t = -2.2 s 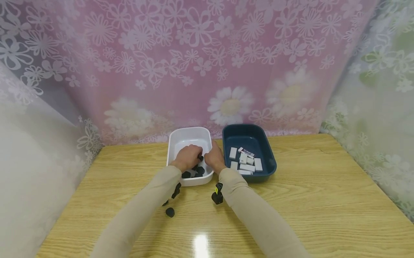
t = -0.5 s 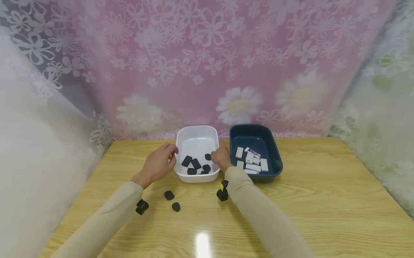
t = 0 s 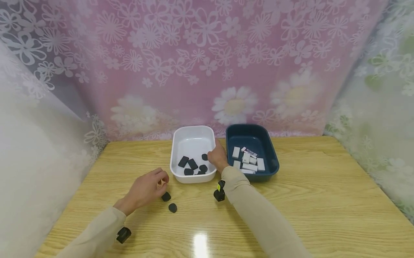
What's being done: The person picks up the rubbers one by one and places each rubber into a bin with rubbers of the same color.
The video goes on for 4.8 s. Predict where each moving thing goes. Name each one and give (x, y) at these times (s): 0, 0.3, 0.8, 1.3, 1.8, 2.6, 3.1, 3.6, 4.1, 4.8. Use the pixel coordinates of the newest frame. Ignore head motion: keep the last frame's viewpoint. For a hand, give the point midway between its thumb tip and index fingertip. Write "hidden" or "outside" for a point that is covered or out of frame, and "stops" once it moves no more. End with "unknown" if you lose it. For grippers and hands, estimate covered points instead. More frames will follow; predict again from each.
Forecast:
black rubber: (166, 196) (165, 196) (165, 196) (167, 195) (166, 174) (179, 145) (188, 147) (187, 148) (188, 150) hidden
left hand: (172, 184) (174, 194) (172, 198) (174, 194) (172, 176) (186, 146) (194, 148) stops

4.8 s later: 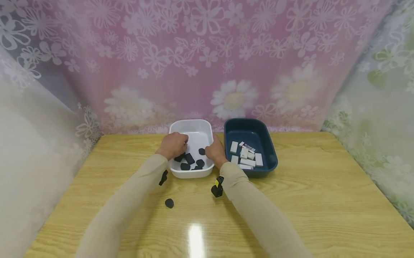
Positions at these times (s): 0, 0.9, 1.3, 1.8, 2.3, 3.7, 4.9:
black rubber: (169, 203) (169, 203) (169, 203) (169, 201) (168, 202) (174, 149) (194, 151)
left hand: (190, 144) (177, 167) (177, 193) (177, 202) (177, 202) (183, 150) (199, 151)

